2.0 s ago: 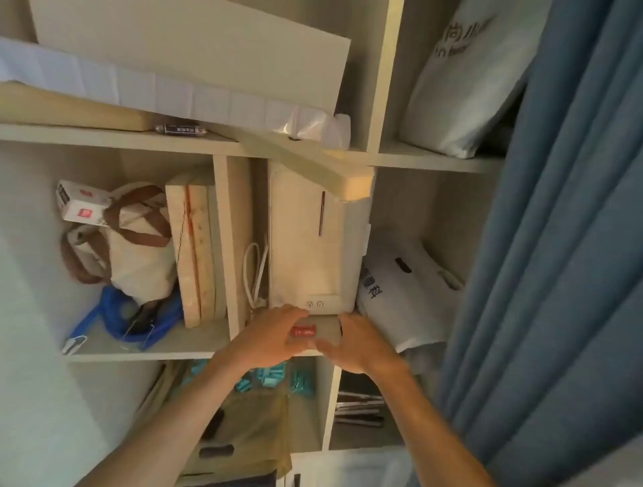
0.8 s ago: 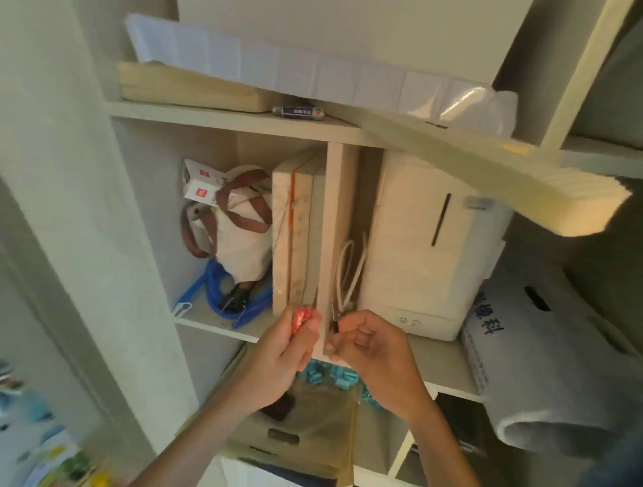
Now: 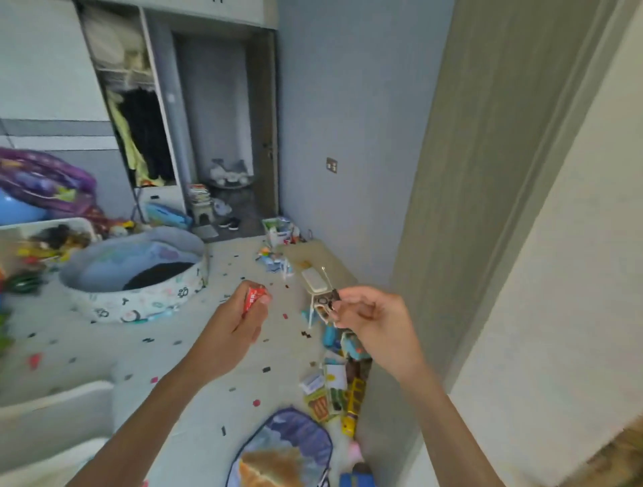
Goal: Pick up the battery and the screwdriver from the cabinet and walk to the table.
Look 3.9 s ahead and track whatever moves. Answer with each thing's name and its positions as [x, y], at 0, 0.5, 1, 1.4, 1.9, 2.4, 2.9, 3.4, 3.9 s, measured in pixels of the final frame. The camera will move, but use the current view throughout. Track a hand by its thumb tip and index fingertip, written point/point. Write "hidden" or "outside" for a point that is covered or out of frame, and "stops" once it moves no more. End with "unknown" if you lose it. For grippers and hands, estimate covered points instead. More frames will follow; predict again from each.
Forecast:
red AA battery: [250, 299] [177, 238] [177, 192] [194, 162] [254, 153] [303, 167] [321, 210] [326, 262] [326, 267]
red AA battery: [258, 295] [181, 234] [180, 189] [196, 160] [256, 151] [303, 165] [321, 208] [326, 259] [325, 265]
small black-handled screwdriver: [333, 289] [235, 227] [218, 185] [224, 161] [270, 156] [309, 172] [325, 213] [330, 265] [328, 272]
left hand: [265, 292]/[267, 304] [184, 233]/[186, 241] [183, 187]/[183, 193] [198, 157]/[199, 165] [257, 152]/[256, 155] [304, 166]/[305, 169] [322, 211]/[321, 212] [325, 263]/[325, 262] [325, 268]/[329, 267]
right hand: [338, 311]/[337, 299] [244, 242]/[241, 238] [224, 195]/[222, 192] [227, 169]/[227, 167] [273, 164]/[272, 162] [309, 178]/[309, 177] [325, 218]/[325, 217] [331, 269]/[330, 268] [331, 274]/[330, 274]

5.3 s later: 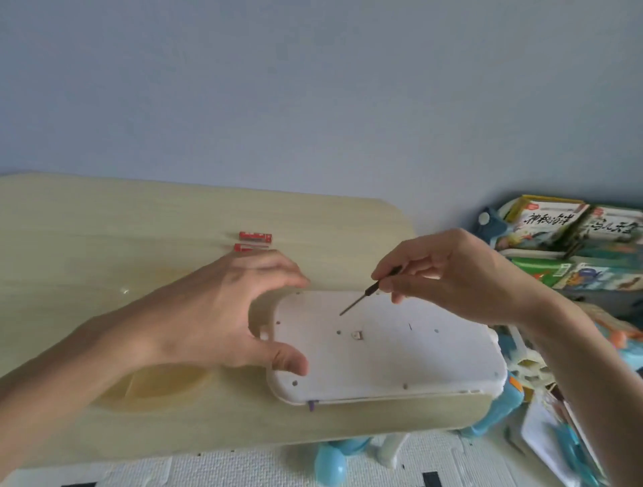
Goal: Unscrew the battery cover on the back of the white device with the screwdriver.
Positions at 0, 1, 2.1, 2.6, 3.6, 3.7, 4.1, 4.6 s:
small black-handled screwdriver: [368, 292] [382, 316] [373, 315] [370, 315] [375, 319] [372, 309] [343, 258] [345, 269]
left hand: [310, 378]/[319, 278] [321, 424]/[333, 288] [317, 413]/[327, 291] [313, 412]/[324, 292] [311, 415]/[322, 296] [312, 413]/[324, 294] stops
right hand: [389, 283]/[378, 279] [412, 293]/[394, 295] [375, 282]/[395, 302] [374, 282]/[391, 305] [383, 291]/[408, 319] [383, 279]/[406, 307] [359, 252]/[356, 255] [351, 280]/[341, 274]

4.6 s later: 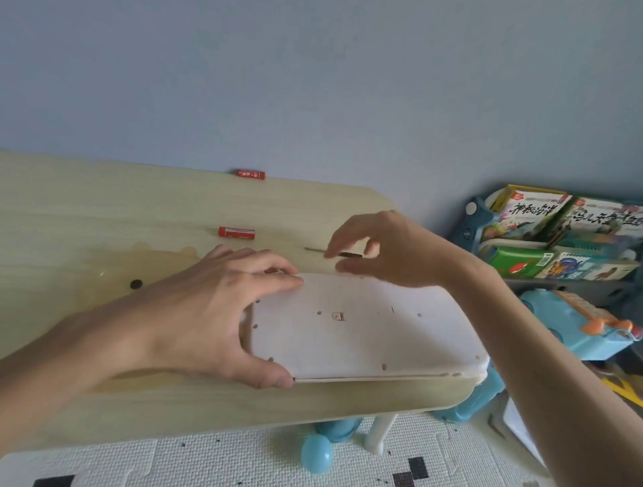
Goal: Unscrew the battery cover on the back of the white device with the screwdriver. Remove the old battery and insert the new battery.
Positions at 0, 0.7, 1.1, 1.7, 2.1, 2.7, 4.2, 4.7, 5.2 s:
white battery cover: [367, 316] [367, 316] [360, 317] [369, 290] [356, 220] [354, 239] stops
left hand: [294, 393]/[315, 275] [287, 392]/[309, 281] [290, 389]/[303, 287] [284, 390]/[303, 284] [281, 396]/[307, 278] [282, 397]/[307, 279] unknown
right hand: [338, 265]/[328, 258] [351, 327]/[329, 315] [342, 324]/[333, 318] [359, 304]/[339, 276] [350, 231]/[344, 213] [350, 241]/[342, 221] unknown

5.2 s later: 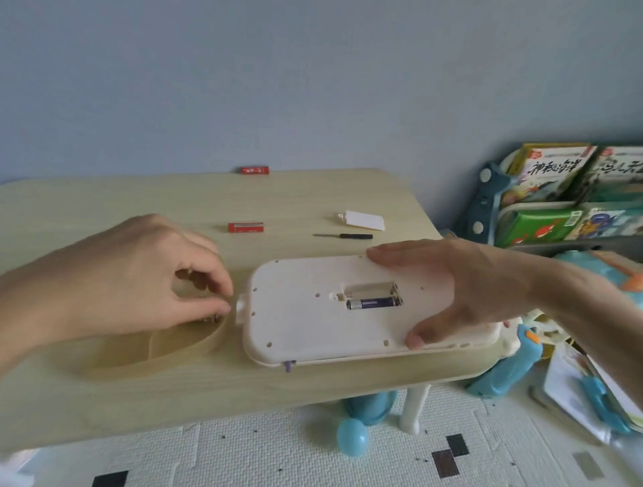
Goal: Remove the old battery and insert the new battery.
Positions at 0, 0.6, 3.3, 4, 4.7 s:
red AA battery: [245, 228] [245, 228] hidden [342, 250] [387, 285]
dark blue AA battery: [373, 302] [372, 303] [185, 323] stops

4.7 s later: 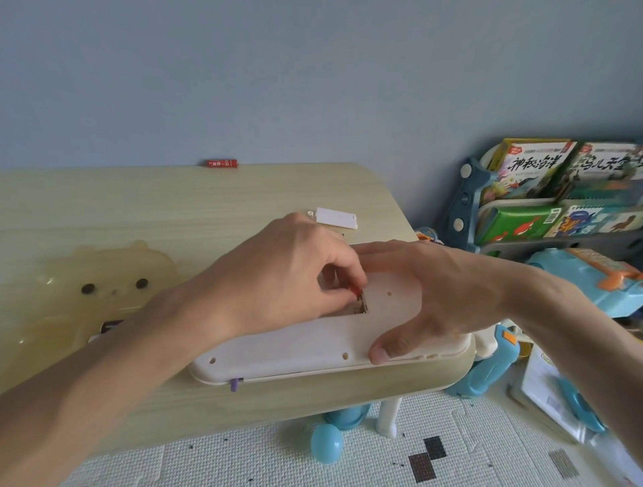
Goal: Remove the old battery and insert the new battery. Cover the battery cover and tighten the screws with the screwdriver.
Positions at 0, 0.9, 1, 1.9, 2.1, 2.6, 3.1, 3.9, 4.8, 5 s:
red AA battery: [354, 290] [323, 296] stops
red AA battery: [222, 164] [222, 164] [224, 166] [259, 204] [282, 229] [328, 309] [341, 310] [302, 317] stops
white battery cover: [335, 218] [335, 218] [335, 218] [335, 218] [335, 218] [335, 218] [335, 218] [330, 216] [326, 282] [328, 286]

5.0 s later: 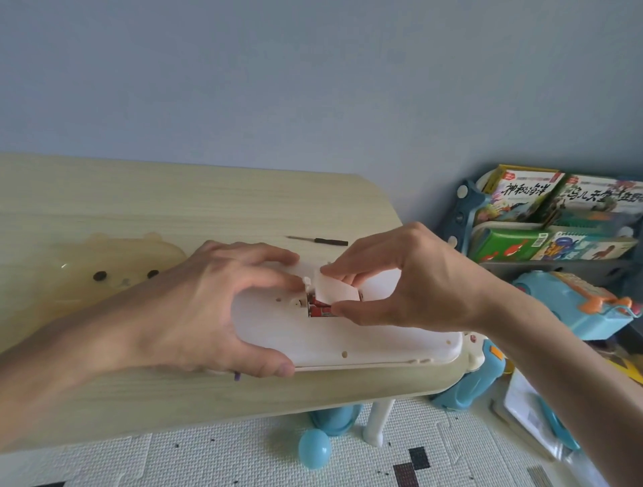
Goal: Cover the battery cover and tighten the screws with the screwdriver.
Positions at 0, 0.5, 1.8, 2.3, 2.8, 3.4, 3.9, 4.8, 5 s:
small black-handled screwdriver: [318, 240] [318, 240] [318, 240] [321, 217] [329, 289] [313, 278] [306, 276] stops
white battery cover: [337, 288] [335, 299] [332, 304] stops
left hand: [290, 384]/[314, 290] [291, 387]/[319, 284] [255, 396]/[291, 296] [256, 392]/[291, 293] [253, 392]/[294, 295] [257, 389]/[292, 292] [259, 387]/[290, 293] [269, 381]/[290, 288] [270, 381]/[291, 286]
right hand: [339, 305]/[323, 271] [343, 309]/[328, 282] [334, 242]/[333, 230] [345, 224]/[340, 226] [358, 280]/[346, 274] [349, 261]/[327, 264] [296, 244]/[320, 252] [307, 244]/[323, 259] [282, 242]/[321, 264]

